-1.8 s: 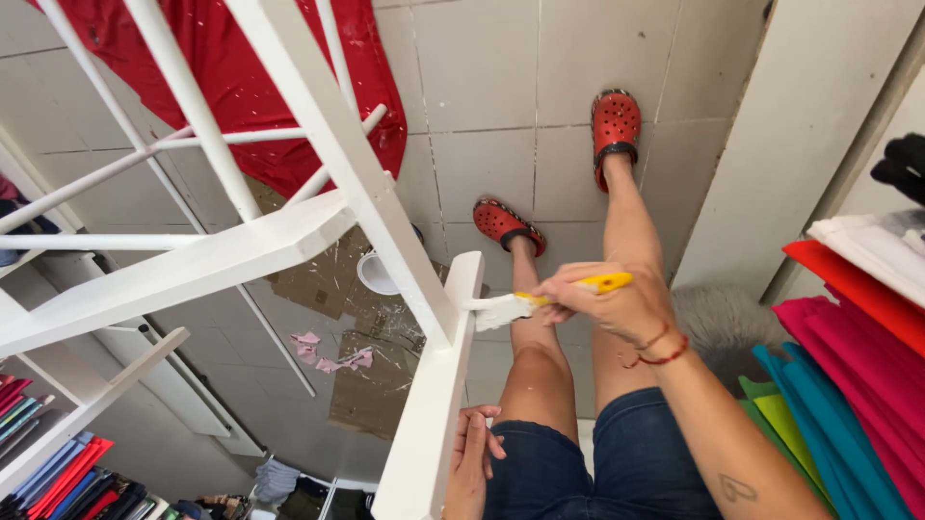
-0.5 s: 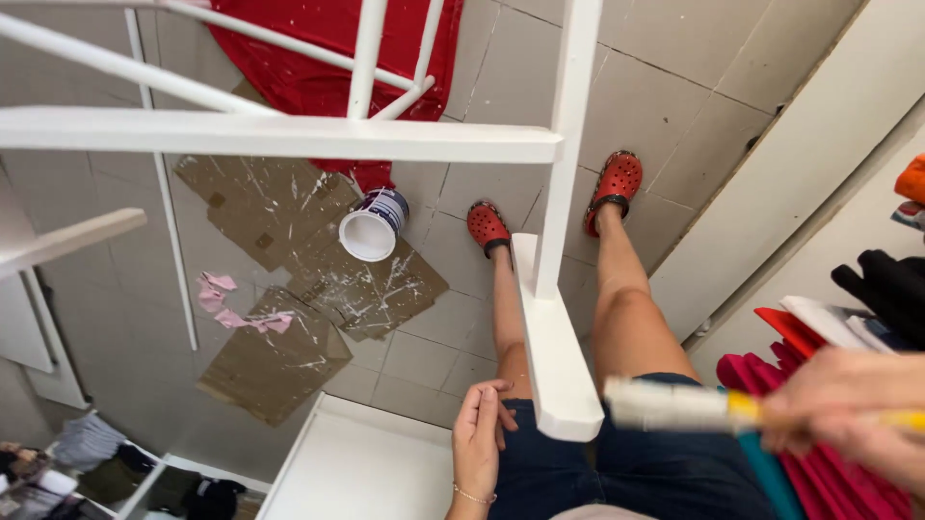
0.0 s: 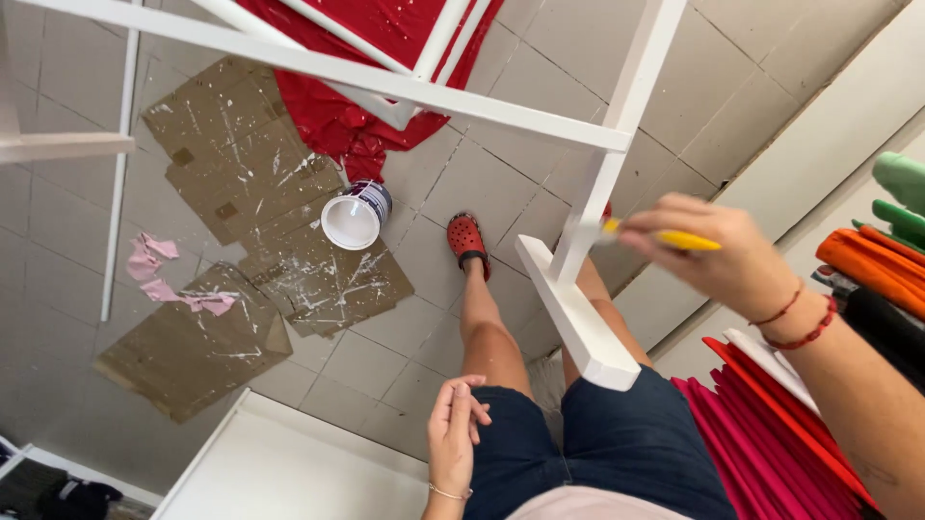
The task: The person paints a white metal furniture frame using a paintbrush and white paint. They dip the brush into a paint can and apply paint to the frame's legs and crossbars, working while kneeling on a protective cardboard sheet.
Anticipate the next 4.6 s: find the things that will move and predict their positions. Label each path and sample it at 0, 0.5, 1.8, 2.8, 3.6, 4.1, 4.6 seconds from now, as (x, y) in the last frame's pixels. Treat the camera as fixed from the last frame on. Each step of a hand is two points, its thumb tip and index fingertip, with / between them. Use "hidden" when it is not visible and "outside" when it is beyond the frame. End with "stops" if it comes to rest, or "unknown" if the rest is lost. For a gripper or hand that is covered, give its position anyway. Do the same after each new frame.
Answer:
yellow-handled paintbrush: (636, 233) (646, 245) (645, 286) (482, 227) (473, 229) (453, 263) (479, 296)
left hand: (460, 388)/(483, 381) (428, 384)/(454, 372) (496, 405)/(524, 386) (474, 428)/(497, 412) (451, 452)/(473, 430) (460, 445)/(483, 429) (462, 443)/(485, 425)
right hand: (625, 251)/(622, 233) (642, 249)/(638, 246) (647, 299)/(627, 284) (458, 224)/(492, 243) (493, 222)/(511, 225) (448, 284)/(459, 278) (477, 313)/(493, 307)

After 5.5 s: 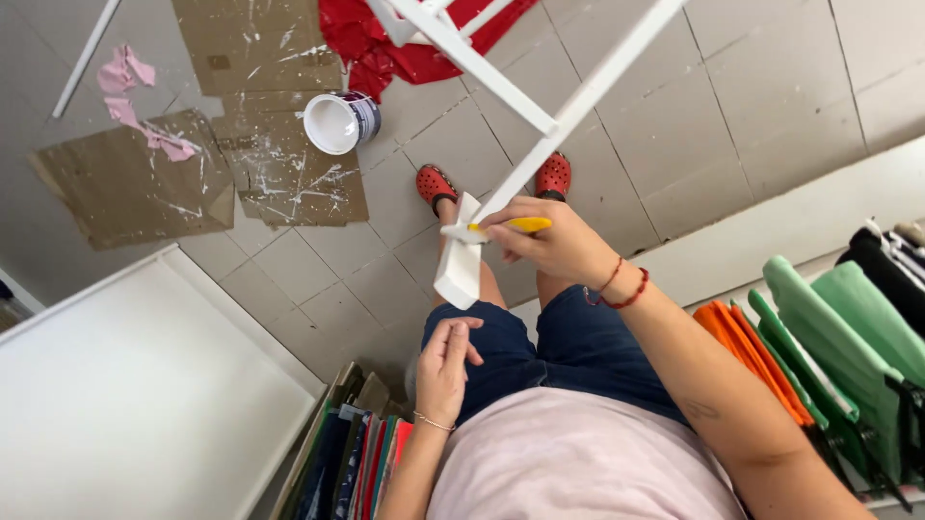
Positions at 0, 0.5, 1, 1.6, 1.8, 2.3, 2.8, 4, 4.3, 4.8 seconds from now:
yellow-handled paintbrush: (494, 228) (584, 231) (554, 288) (524, 265) (527, 290) (579, 280) (668, 226) (554, 263) (524, 249) (529, 253)
left hand: (461, 327)/(481, 325) (483, 331)/(490, 327) (480, 332)/(485, 329) (473, 331)/(480, 327) (474, 330)/(481, 326) (477, 333)/(485, 331) (481, 334)/(487, 329) (503, 328)/(502, 333) (472, 355)/(472, 357) (461, 356)/(462, 357)
right hand: (490, 233)/(481, 225) (588, 226)/(573, 224) (556, 271)/(545, 281) (522, 251)/(509, 262) (520, 279)/(514, 288) (574, 268)/(566, 282) (668, 227)/(656, 218) (559, 258)/(549, 259) (527, 250)/(517, 239) (532, 252)/(524, 245)

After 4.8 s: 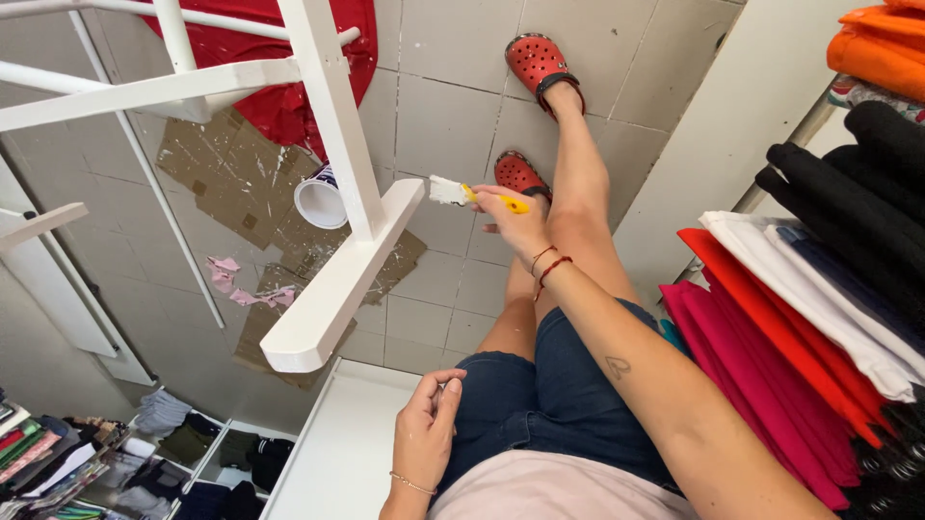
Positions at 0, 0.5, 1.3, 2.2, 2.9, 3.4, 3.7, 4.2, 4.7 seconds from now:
yellow-handled paintbrush: (480, 196) (437, 330) (220, 132) (140, 73) outside outside outside outside outside
left hand: (454, 384)/(467, 379) (442, 386)/(457, 377) (298, 434)/(319, 416) (257, 446)/(286, 412) (237, 442)/(265, 410) (221, 440)/(247, 408) (219, 459)/(244, 425) (172, 517)/(191, 492) outside
right hand: (481, 194)/(471, 192) (446, 335)/(421, 322) (213, 136)/(221, 133) (116, 35)/(139, 60) outside outside outside outside outside

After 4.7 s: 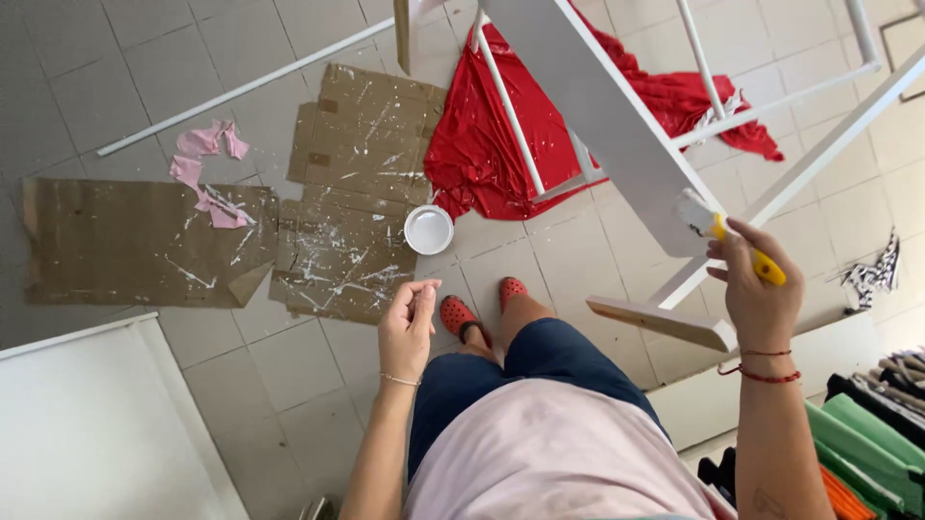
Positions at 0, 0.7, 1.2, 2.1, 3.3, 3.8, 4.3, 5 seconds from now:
yellow-handled paintbrush: (730, 237) (512, 152) (578, 153) outside outside outside outside outside
left hand: (427, 289)/(440, 287) (375, 269)/(387, 264) (392, 266)/(405, 261) (386, 237)/(398, 234) (272, 55)/(291, 66) outside outside outside
right hand: (735, 237)/(724, 222) (514, 178)/(507, 170) (571, 192)/(576, 186) outside outside outside unknown

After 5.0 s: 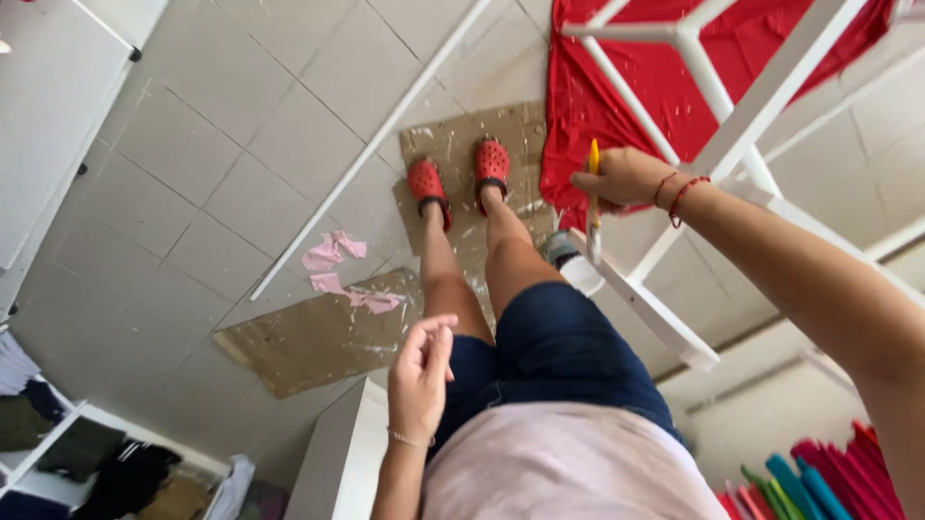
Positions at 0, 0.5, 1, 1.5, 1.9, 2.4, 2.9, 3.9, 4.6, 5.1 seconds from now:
yellow-handled paintbrush: (594, 195) (572, 245) (728, 440) outside (557, 486) (525, 423) (567, 325) (556, 305) hidden hidden
left hand: (444, 333)/(457, 326) (439, 316)/(452, 309) (331, 326)/(350, 317) (369, 364)/(380, 361) (421, 354)/(427, 351) (418, 277)/(413, 273) (459, 201)/(456, 194) (440, 148)/(461, 137) (449, 135)/(462, 137) (450, 141)/(466, 142)
right hand: (572, 179)/(606, 209) (553, 250)/(579, 240) (735, 410)/(731, 425) outside (553, 489)/(554, 482) (519, 426)/(527, 416) (566, 323)/(568, 323) (558, 309)/(559, 307) unknown

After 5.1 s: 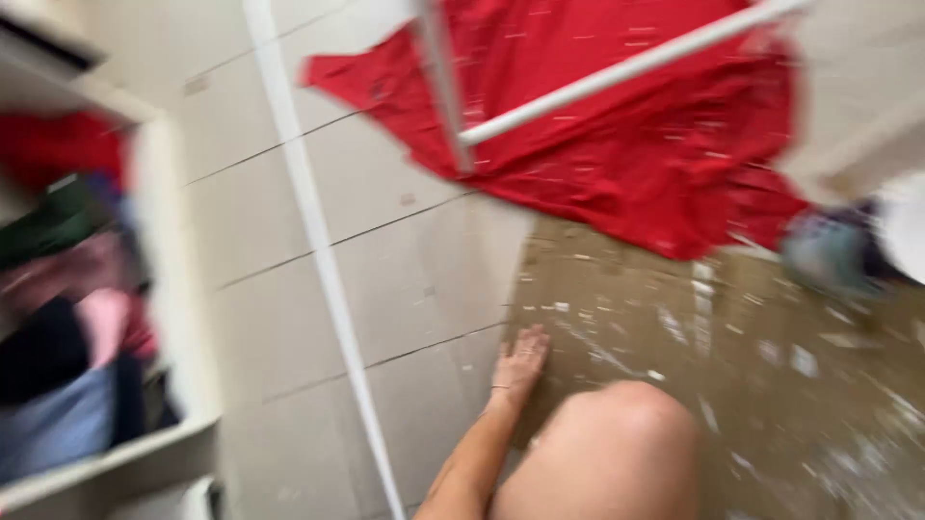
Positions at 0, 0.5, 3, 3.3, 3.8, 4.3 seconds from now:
yellow-handled paintbrush: hidden outside hidden hidden hidden (723, 391)
left hand: (533, 359)/(543, 337) (519, 375)/(539, 343) unknown

